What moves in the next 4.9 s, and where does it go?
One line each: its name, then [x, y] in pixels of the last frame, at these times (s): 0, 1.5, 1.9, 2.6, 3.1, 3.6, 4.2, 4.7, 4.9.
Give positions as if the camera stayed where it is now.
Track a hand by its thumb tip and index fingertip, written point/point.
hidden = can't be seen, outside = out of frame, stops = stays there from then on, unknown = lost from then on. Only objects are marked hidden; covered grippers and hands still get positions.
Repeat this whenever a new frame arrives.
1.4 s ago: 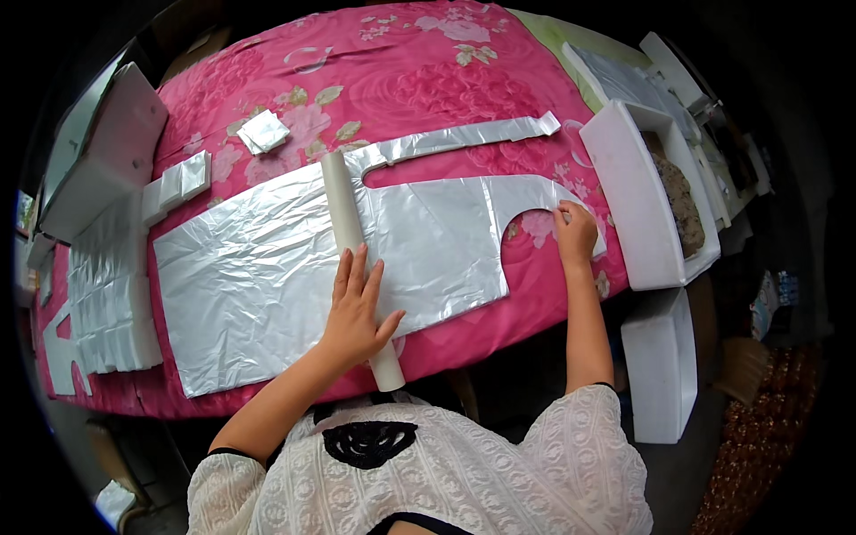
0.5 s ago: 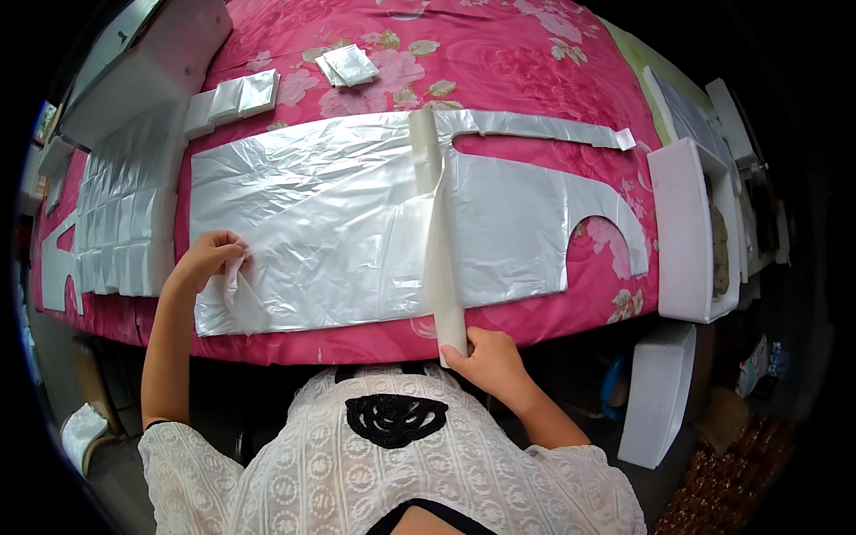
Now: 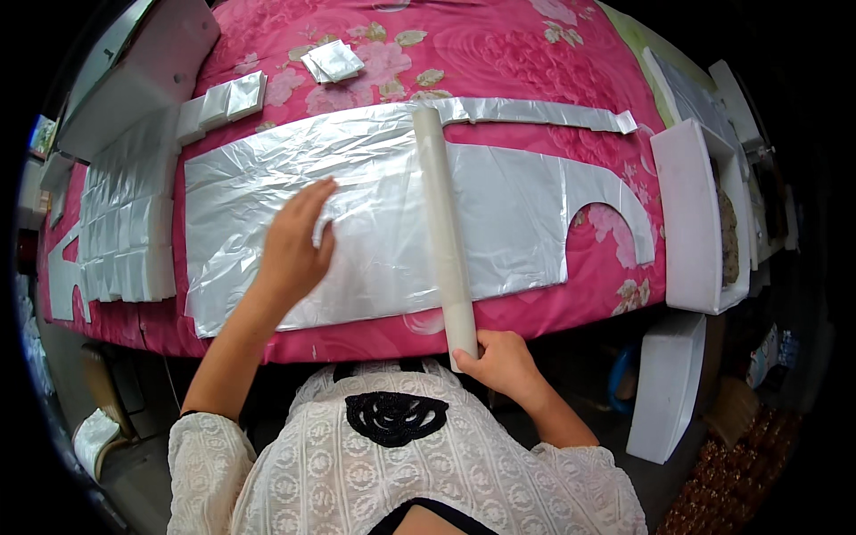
cream plastic rolling tube: [445, 235] [443, 227] [452, 234] [248, 267] [215, 267] [269, 241] [323, 289] [334, 300] [317, 348]
thin translucent plastic apron: [328, 225] [306, 214] [298, 235] [227, 257] [197, 254] [248, 219] [328, 264] [353, 247] [432, 179]
left hand: [326, 225]/[334, 185] [425, 268]/[418, 217] [285, 346]/[271, 309] [217, 385]/[207, 359] [249, 372]/[229, 344] [284, 367]/[303, 340] [300, 369]/[314, 362] [312, 392]/[318, 372] [286, 422]/[296, 402]
right hand: [455, 354]/[473, 353] [203, 328]/[195, 278] [463, 266]/[451, 220] [256, 290]/[230, 266] [196, 273]/[200, 214] [224, 258]/[243, 221] [366, 134]/[371, 130] [391, 145]/[398, 153] [486, 100]/[488, 107]

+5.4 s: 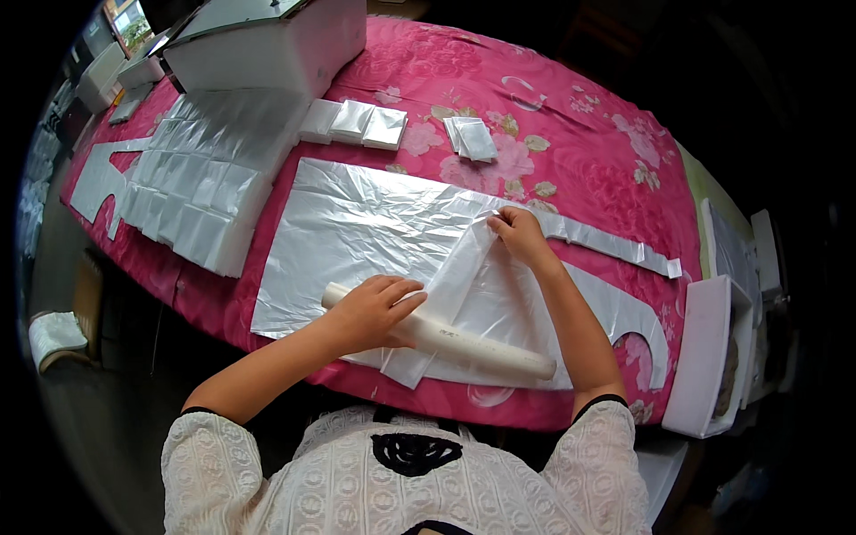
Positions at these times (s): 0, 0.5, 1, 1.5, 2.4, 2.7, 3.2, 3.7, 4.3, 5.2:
cream plastic rolling tube: [439, 338] [446, 344] [507, 290] [457, 322] [471, 222] stops
thin translucent plastic apron: [447, 294] [451, 289] [444, 297] [437, 301] [438, 322] [437, 323] [440, 287] [444, 287] [442, 323] [449, 304]
left hand: [409, 346]/[419, 306] [409, 413]/[434, 363] [414, 419]/[439, 367] [431, 419]/[447, 372] [414, 414]/[430, 372] [403, 351]/[428, 328] [428, 321]/[422, 273] [433, 334]/[439, 286] [417, 360]/[439, 336] [457, 341]/[451, 280]
right hand: [487, 220]/[491, 225] [486, 205]/[488, 207] [511, 302]/[519, 275] [461, 335]/[450, 308] [451, 353]/[436, 334] [449, 350]/[438, 333] [449, 299]/[454, 316] [453, 316]/[446, 280] [459, 342]/[445, 333] [454, 305]/[462, 325]

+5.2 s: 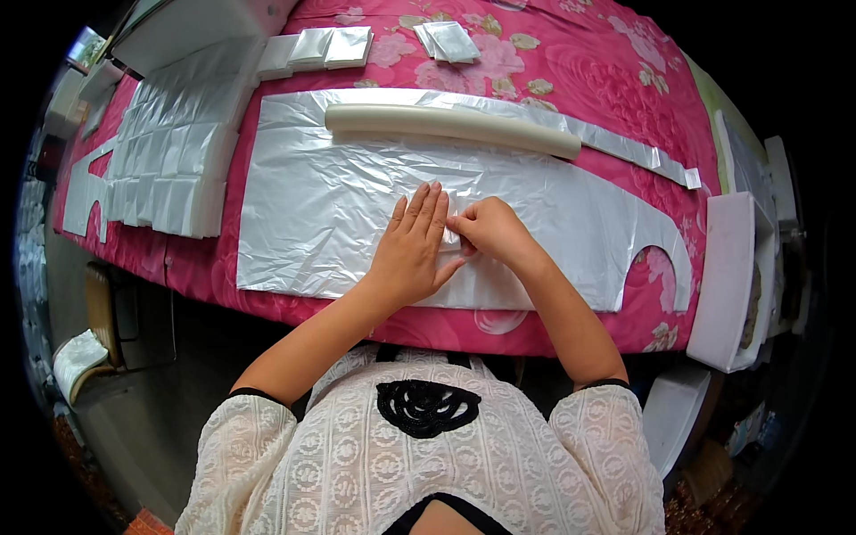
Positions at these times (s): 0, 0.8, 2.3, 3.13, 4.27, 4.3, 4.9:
thin translucent plastic apron: [444, 222] [374, 274] hidden hidden hidden hidden hidden
small stack of folded plastic aprons: [447, 41] [447, 41] [472, 53] [427, 205] [413, 47] [410, 45] [392, 48]
left hand: [458, 262]/[441, 194] [337, 330]/[346, 335] [449, 87]/[445, 74] [440, 243]/[386, 166] [377, 196]/[356, 153] [377, 199]/[356, 155] [366, 220]/[342, 174]
right hand: [450, 222]/[462, 243] [339, 292]/[339, 247] [454, 94]/[498, 31] [423, 240]/[456, 143] [420, 63]/[421, 66] [416, 57]/[418, 61] [392, 78]/[427, 30]

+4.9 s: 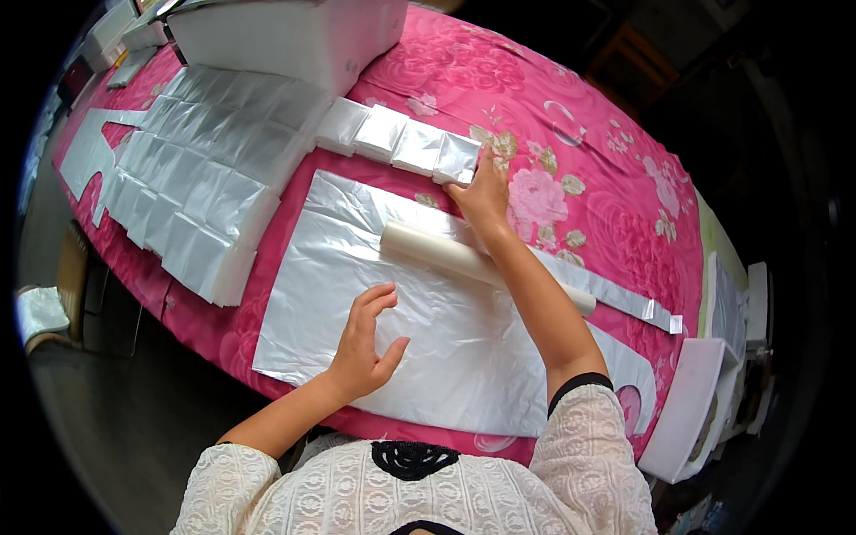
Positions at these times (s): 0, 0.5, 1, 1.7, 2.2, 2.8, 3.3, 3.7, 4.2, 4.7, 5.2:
cream plastic rolling tube: [487, 270] [491, 269] [514, 373] [535, 385] [544, 386] [529, 380] [528, 379] [528, 379] [528, 379] [535, 383] [448, 365]
thin translucent plastic apron: [435, 328] [435, 328] [435, 328] [481, 336] [417, 310] [425, 320] [419, 305] [423, 307] [416, 306] [421, 318] [403, 315]
left hand: [403, 343]/[394, 298] [411, 371]/[410, 334] [501, 404]/[521, 351] [523, 405]/[552, 362] [412, 329]/[408, 328] [454, 348]/[485, 337] [498, 387]/[517, 348] [499, 393]/[515, 350] [507, 406]/[525, 358] [398, 430]/[415, 396] [309, 400]/[305, 364]
right hand: [445, 188]/[491, 147] [493, 296]/[500, 251] [520, 397]/[533, 367] [639, 385]/[643, 386] [492, 451]/[513, 439] [493, 458]/[505, 455] [533, 350]/[531, 360] [630, 279]/[625, 269] [416, 302]/[438, 249] [519, 391]/[525, 363] [367, 455]/[336, 431]

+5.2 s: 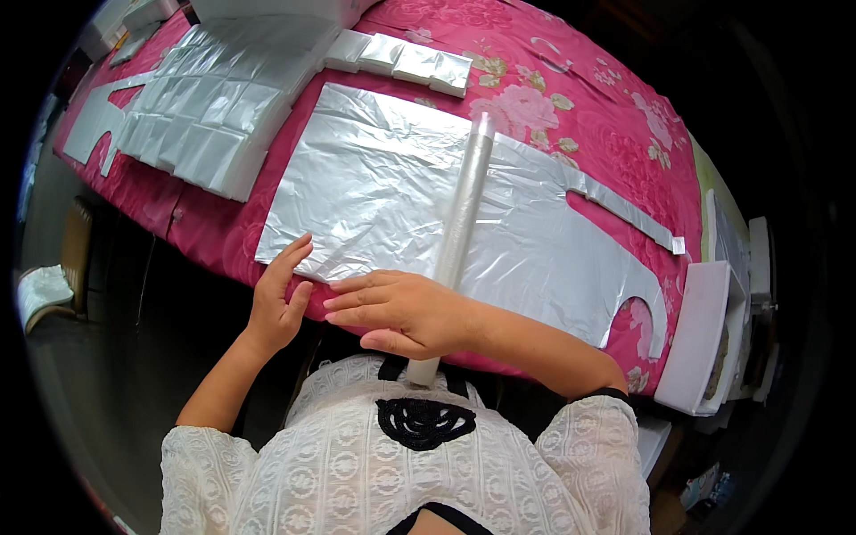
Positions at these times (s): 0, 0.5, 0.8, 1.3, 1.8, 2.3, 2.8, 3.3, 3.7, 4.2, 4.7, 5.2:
cream plastic rolling tube: [455, 247] [363, 223] [315, 202] [378, 197] [425, 222] [404, 281] [354, 334] [457, 282] [465, 269] [576, 225] [481, 245] [498, 168]
thin translucent plastic apron: [408, 207] [340, 202] [306, 179] [378, 163] [452, 193] [439, 258] [521, 230] [472, 247] [484, 235] [476, 244] [460, 255] [462, 263]
left hand: [311, 285]/[310, 246] [269, 316]/[262, 284] [299, 319]/[275, 284] [357, 338]/[357, 307] [405, 293]/[403, 290] [372, 342]/[379, 348] [304, 395]/[315, 384] [432, 274]/[446, 238] [443, 369]/[471, 314] [445, 374]/[474, 317] [439, 350]/[469, 326] [418, 362]/[448, 346]
right hand: [370, 332]/[337, 307] [335, 247]/[315, 210] [274, 181]/[277, 136] [349, 168]/[365, 145] [407, 225]/[420, 209] [516, 178]/[509, 183] [595, 182]/[592, 186] [519, 168]/[515, 172] [525, 160]/[528, 153] [579, 244]/[590, 218] [500, 259]/[493, 232] [493, 261]/[475, 235]

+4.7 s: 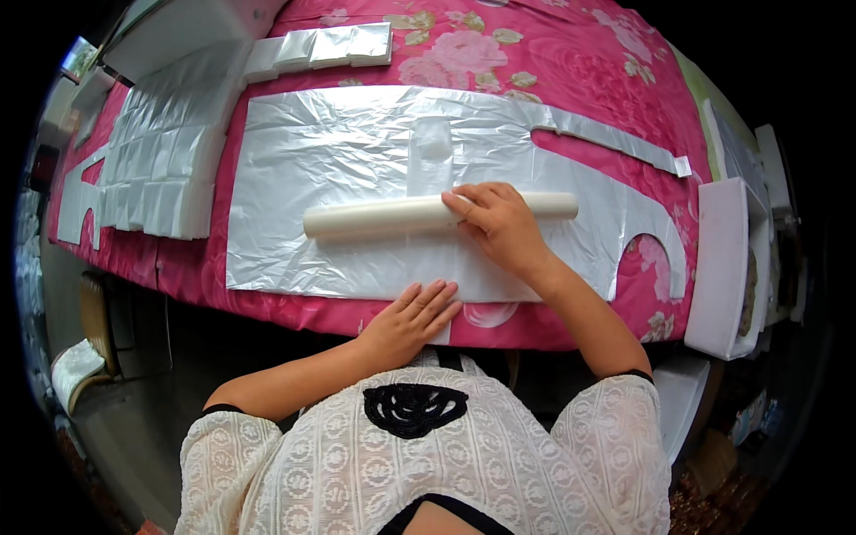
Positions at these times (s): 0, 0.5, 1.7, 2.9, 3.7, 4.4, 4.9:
cream plastic rolling tube: [443, 213] [440, 126] stops
thin translucent plastic apron: [429, 227] [432, 236] [434, 199] [433, 252] [424, 219] [431, 223] [419, 221]
left hand: [429, 332]/[455, 301] [409, 348]/[435, 326] [444, 279]/[434, 220] [414, 317]/[425, 271] [411, 230]/[385, 190] [461, 266]/[425, 185] [365, 311]/[374, 313]
right hand: [467, 223]/[448, 197] [461, 227]/[432, 204] [445, 219]/[455, 230] [455, 268]/[438, 259] [440, 223]/[451, 231] [446, 239]/[457, 229] [382, 245]/[383, 188]

